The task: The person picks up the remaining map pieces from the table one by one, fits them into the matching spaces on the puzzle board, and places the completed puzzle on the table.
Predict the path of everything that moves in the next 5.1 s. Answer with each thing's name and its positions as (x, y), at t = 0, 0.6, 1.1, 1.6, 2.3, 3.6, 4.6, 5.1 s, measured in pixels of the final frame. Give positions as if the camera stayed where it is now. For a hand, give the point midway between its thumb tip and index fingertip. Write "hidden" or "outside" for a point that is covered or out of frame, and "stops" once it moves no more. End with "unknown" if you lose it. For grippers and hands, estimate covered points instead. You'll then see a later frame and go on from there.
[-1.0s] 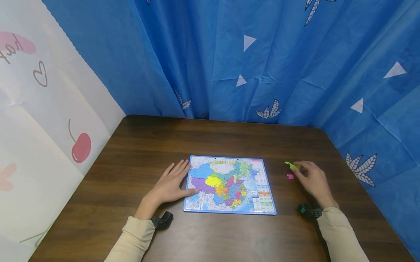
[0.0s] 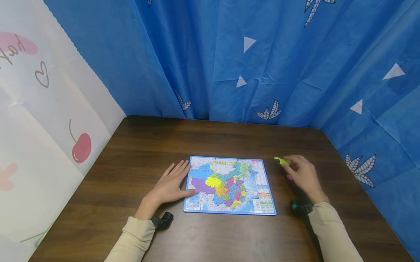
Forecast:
lime green map piece: (282, 161) (274, 158) (267, 157) (259, 159) (252, 160) (246, 165) stops
right hand: (286, 163) (277, 160) (269, 159) (261, 160) (252, 162) (245, 167) stops

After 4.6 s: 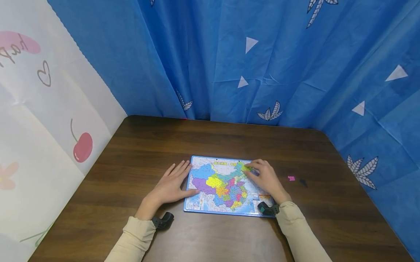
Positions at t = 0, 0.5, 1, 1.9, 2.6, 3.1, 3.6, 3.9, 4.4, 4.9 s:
right hand: (246, 171) (246, 169) (250, 169) (260, 167) (275, 165) (286, 166) (293, 170) (294, 173) (292, 176) (291, 176)

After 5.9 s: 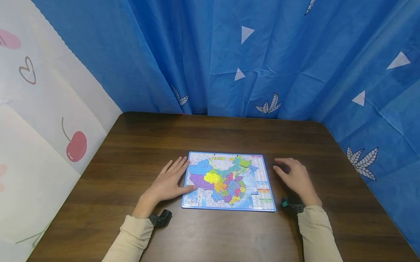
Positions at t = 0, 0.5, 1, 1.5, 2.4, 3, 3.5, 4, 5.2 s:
blue map piece: hidden (260, 166) (255, 167) (257, 167) (249, 167) (247, 169) stops
right hand: (277, 165) (260, 168) (255, 170) (258, 169) (249, 168) (244, 172) (244, 172) (258, 167) (293, 171)

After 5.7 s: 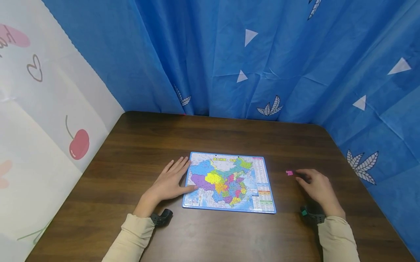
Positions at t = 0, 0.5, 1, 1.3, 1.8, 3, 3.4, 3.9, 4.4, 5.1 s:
yellow map piece: hidden hidden (300, 176) (299, 176) (292, 170) (259, 169) (253, 169) (245, 171) (238, 174) (236, 176)
right hand: (300, 177) (302, 175) (302, 177) (299, 179) (291, 171) (257, 172) (250, 172) (243, 174) (236, 178) (234, 180)

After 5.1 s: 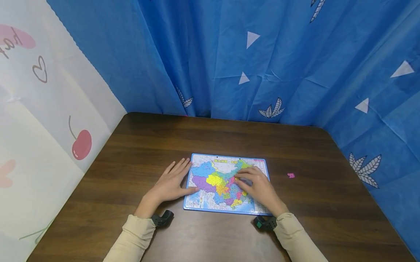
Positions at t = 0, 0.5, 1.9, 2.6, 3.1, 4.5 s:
right hand: (235, 182) (236, 182) (251, 174) (271, 169) (282, 169) (292, 174)

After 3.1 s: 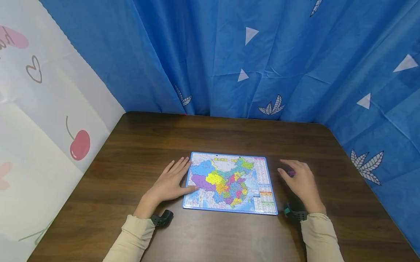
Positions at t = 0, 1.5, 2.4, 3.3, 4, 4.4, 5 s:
pink map piece: (291, 173) (291, 173) (290, 171) (285, 166) (273, 165) (269, 164) (258, 165)
right hand: (282, 167) (292, 172) (293, 171) (287, 166) (275, 165) (270, 165) (257, 168)

